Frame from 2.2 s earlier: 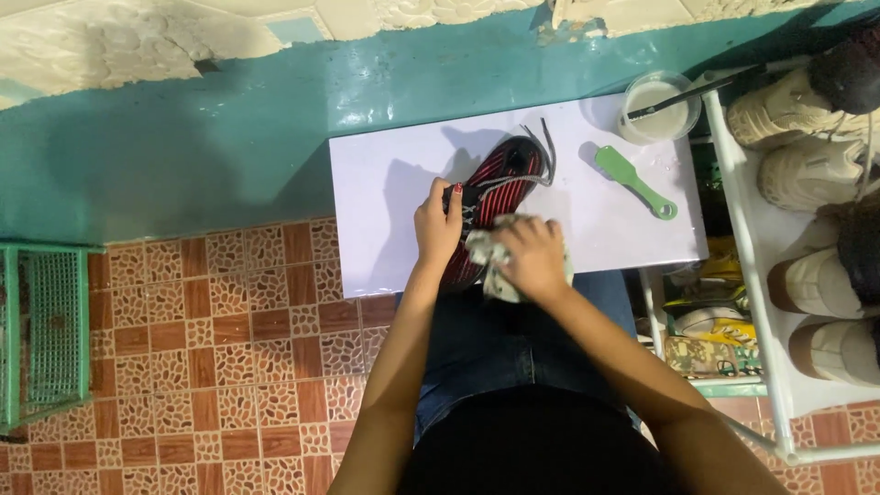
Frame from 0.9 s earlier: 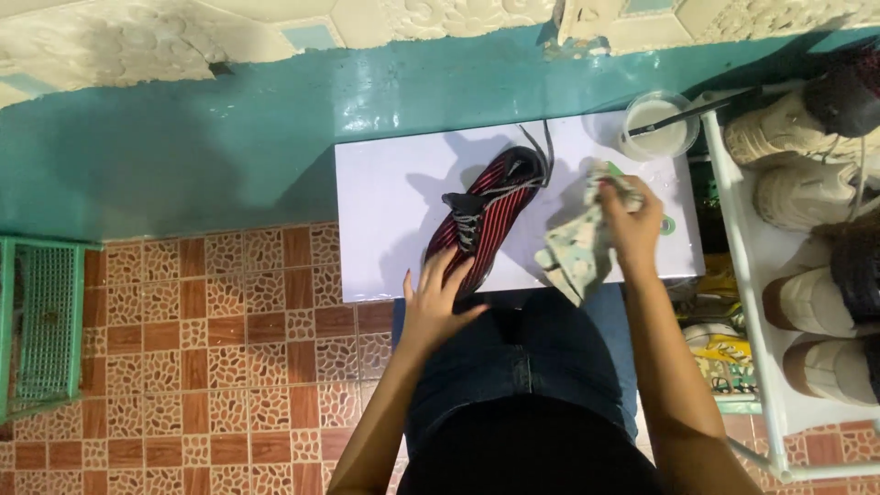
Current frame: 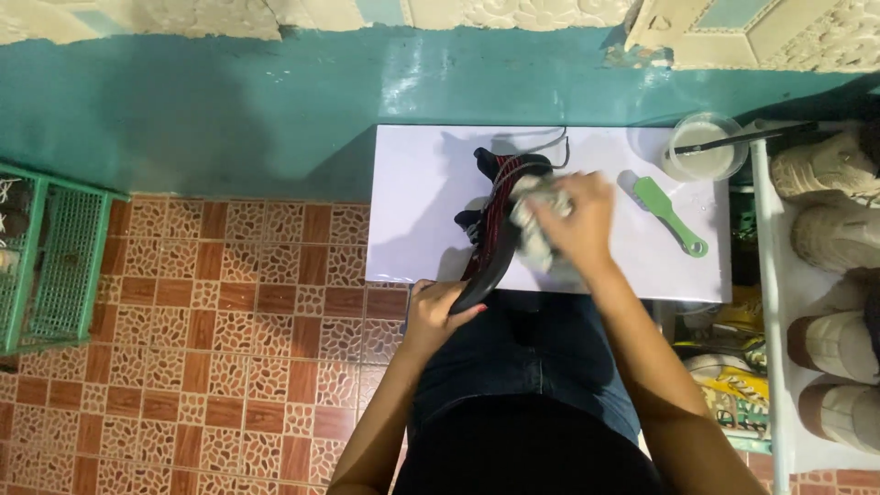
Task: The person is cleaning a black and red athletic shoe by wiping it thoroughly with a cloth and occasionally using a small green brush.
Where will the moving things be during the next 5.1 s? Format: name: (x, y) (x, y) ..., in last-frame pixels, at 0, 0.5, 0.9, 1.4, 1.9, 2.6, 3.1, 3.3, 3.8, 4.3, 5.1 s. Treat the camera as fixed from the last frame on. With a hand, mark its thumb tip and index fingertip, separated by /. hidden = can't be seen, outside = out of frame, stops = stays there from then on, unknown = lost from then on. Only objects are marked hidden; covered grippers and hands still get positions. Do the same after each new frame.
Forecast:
black and red striped athletic shoe: (496, 227) (493, 228) (495, 228) (488, 228) (485, 234) (500, 222) (491, 227) (496, 225) (489, 236) (483, 233) (475, 239)
pale floral patterned cloth: (538, 224) (538, 201) (541, 207) (527, 211) (523, 216) (558, 186) (535, 200) (548, 183) (522, 217) (514, 226) (527, 220)
left hand: (484, 308)/(471, 288) (477, 305)/(463, 288) (477, 305)/(462, 285) (473, 305)/(457, 285) (481, 300)/(466, 283) (483, 299)/(472, 288) (482, 301)/(472, 289) (481, 300)/(471, 288) (485, 301)/(473, 286) (481, 297)/(467, 290) (426, 258)/(440, 267)
right hand: (502, 224)/(523, 207) (514, 195)/(535, 182) (534, 173)/(555, 165) (518, 171)/(540, 158) (504, 180)/(528, 168) (529, 145)/(551, 149) (520, 142)/(542, 148) (524, 141)/(546, 144) (500, 181)/(520, 180) (491, 210)/(504, 199) (503, 196)/(521, 189)

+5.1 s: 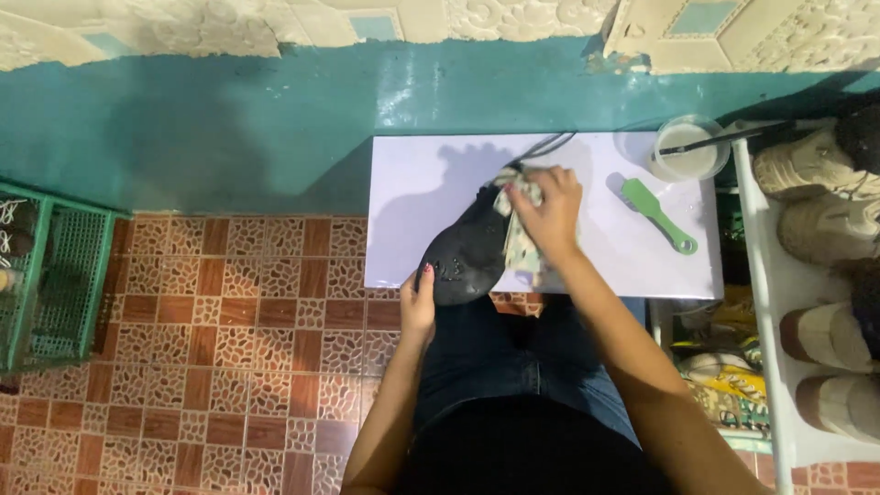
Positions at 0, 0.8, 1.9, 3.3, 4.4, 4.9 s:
black and red striped athletic shoe: (472, 247) (483, 244) (483, 243) (527, 237) (499, 228) (483, 252)
pale floral patterned cloth: (521, 227) (552, 221) (550, 221) (627, 221) (529, 305) (533, 272)
left hand: (425, 267)/(439, 276) (417, 257)/(433, 276) (448, 274)/(438, 276) (478, 292)/(471, 267) (541, 290)/(506, 242) (512, 287)/(467, 232)
right hand: (497, 205)/(514, 198) (532, 179)/(549, 178) (543, 176)/(562, 176) (622, 161)/(615, 157) (498, 270)/(511, 250) (523, 233)/(526, 232)

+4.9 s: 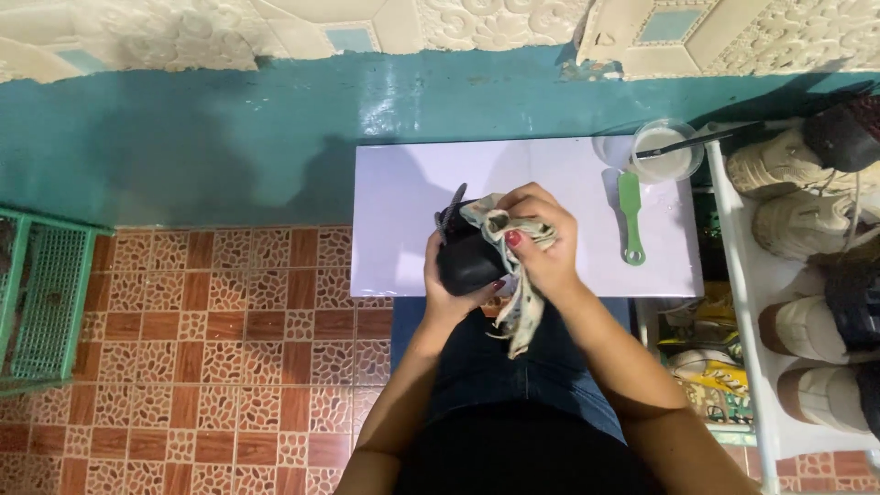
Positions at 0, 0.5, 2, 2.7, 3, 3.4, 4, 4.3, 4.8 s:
black and red striped athletic shoe: (467, 250) (442, 261) (427, 271) (415, 275) (426, 264) (431, 259) (438, 263) (441, 260) (481, 243)
pale floral patterned cloth: (516, 268) (489, 276) (492, 262) (484, 281) (494, 271) (507, 258) (506, 275) (492, 289) (525, 284)
left hand: (497, 283)/(450, 230) (467, 291)/(414, 232) (443, 279)/(392, 218) (432, 317)/(363, 269) (435, 305)/(374, 262) (436, 305)/(378, 262) (455, 302)/(402, 256) (459, 304)/(406, 257) (460, 297)/(419, 244)
right hand: (504, 229)/(508, 228) (480, 236)/(488, 239) (485, 213)/(493, 222) (468, 237)/(482, 241) (476, 232)/(489, 236) (488, 215)/(501, 213) (471, 236)/(478, 220) (460, 268)/(460, 224) (517, 255)/(522, 236)

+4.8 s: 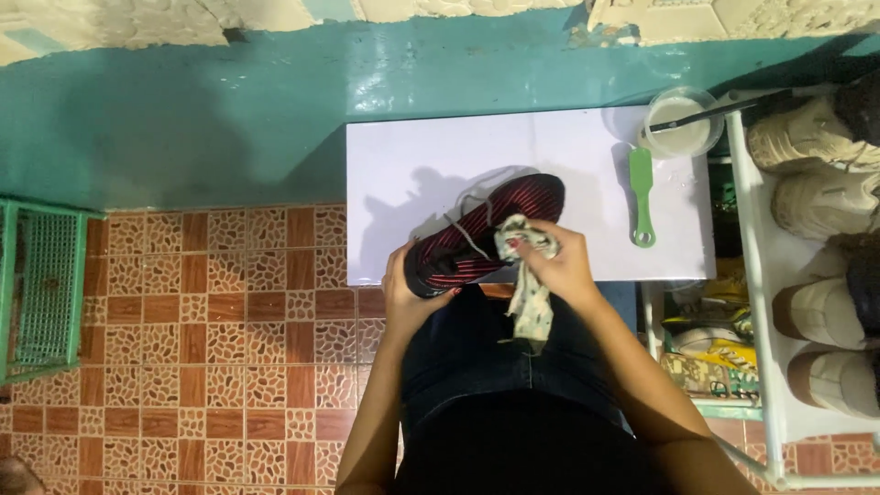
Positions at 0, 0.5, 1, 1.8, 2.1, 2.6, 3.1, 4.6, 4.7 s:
black and red striped athletic shoe: (481, 234) (486, 224) (496, 219) (490, 233) (502, 222) (503, 222) (499, 224) (490, 223) (486, 227)
pale floral patterned cloth: (528, 275) (574, 266) (634, 271) (522, 264) (498, 257) (495, 252) (577, 229) (543, 249) (523, 270)
left hand: (459, 291)/(415, 236) (459, 267)/(433, 238) (511, 248)/(487, 241) (487, 201)/(486, 202) (460, 207)/(470, 208) (472, 216)/(477, 204) (518, 229)/(494, 245) (486, 220)/(491, 236) (494, 224)/(495, 245)
right hand: (519, 245)/(524, 224) (597, 218)/(575, 211) (620, 222)/(605, 211) (498, 231)/(509, 202) (477, 210)/(490, 193) (483, 210)/(500, 193) (575, 185)/(598, 167) (535, 224)/(540, 209) (527, 230)/(530, 213)

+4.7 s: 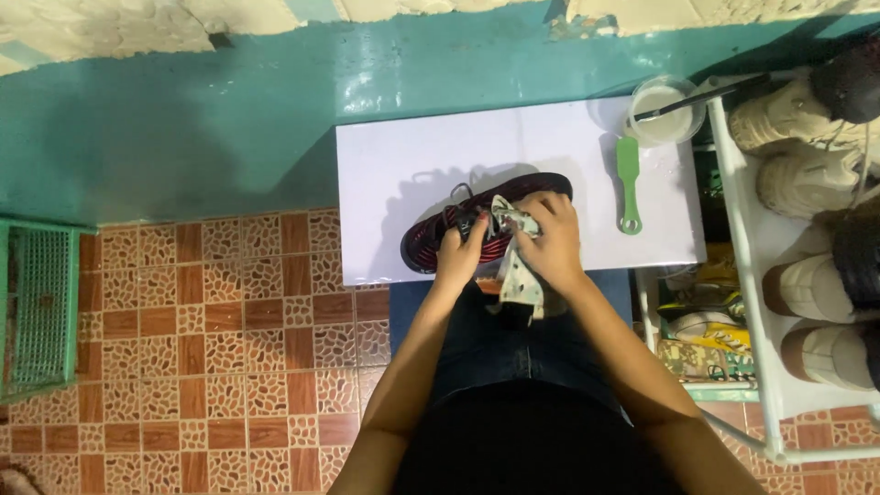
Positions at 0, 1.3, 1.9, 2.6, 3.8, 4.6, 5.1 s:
black and red striped athletic shoe: (478, 223) (483, 222) (468, 200) (480, 206) (471, 210) (480, 220) (490, 216)
pale floral patterned cloth: (517, 264) (545, 234) (545, 252) (566, 308) (512, 250) (515, 237) (547, 203)
left hand: (486, 220)/(489, 241) (458, 221)/(462, 235) (457, 231)/(456, 225) (453, 221)/(465, 230) (469, 241)/(476, 258) (489, 249)/(491, 265) (501, 269)/(495, 261)
right hand: (519, 224)/(520, 207) (536, 207)/(534, 185) (526, 208)/(532, 175) (553, 264)/(509, 227) (500, 248)/(502, 225) (535, 204)/(530, 189) (557, 162)/(560, 148)

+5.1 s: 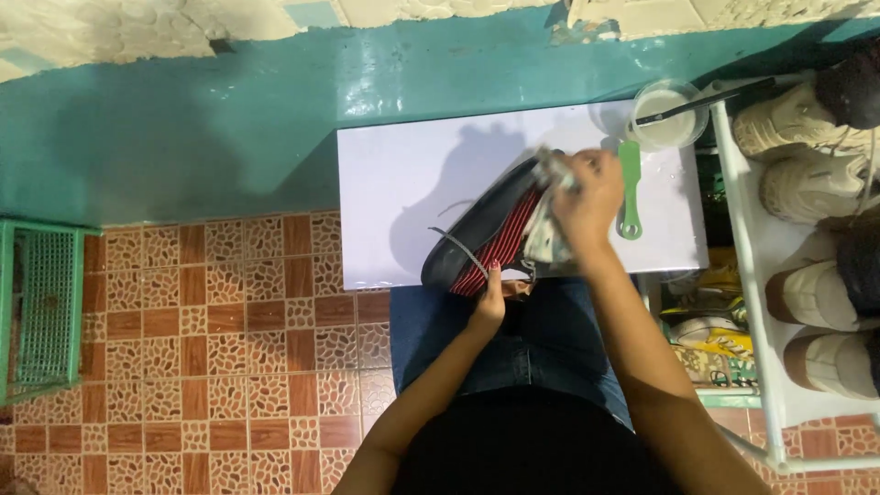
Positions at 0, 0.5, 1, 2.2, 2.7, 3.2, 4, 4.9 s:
black and red striped athletic shoe: (492, 228) (493, 233) (491, 227) (478, 231) (477, 229) (481, 228) (472, 218) (469, 218)
pale floral patterned cloth: (549, 217) (551, 221) (559, 211) (529, 230) (523, 226) (532, 215) (532, 219) (496, 285)
left hand: (503, 280)/(497, 273) (509, 274)/(499, 272) (485, 264)/(491, 269) (488, 262)/(500, 271) (487, 261)/(502, 266) (483, 258)/(498, 264) (431, 235)/(443, 225) (426, 266)/(419, 266)
right hand: (559, 176)/(562, 163) (556, 163)/(562, 154) (564, 151)/(569, 147) (526, 180)/(532, 167) (512, 187)/(519, 176) (521, 180)/(527, 167) (530, 184)/(533, 167) (471, 267)/(469, 248)

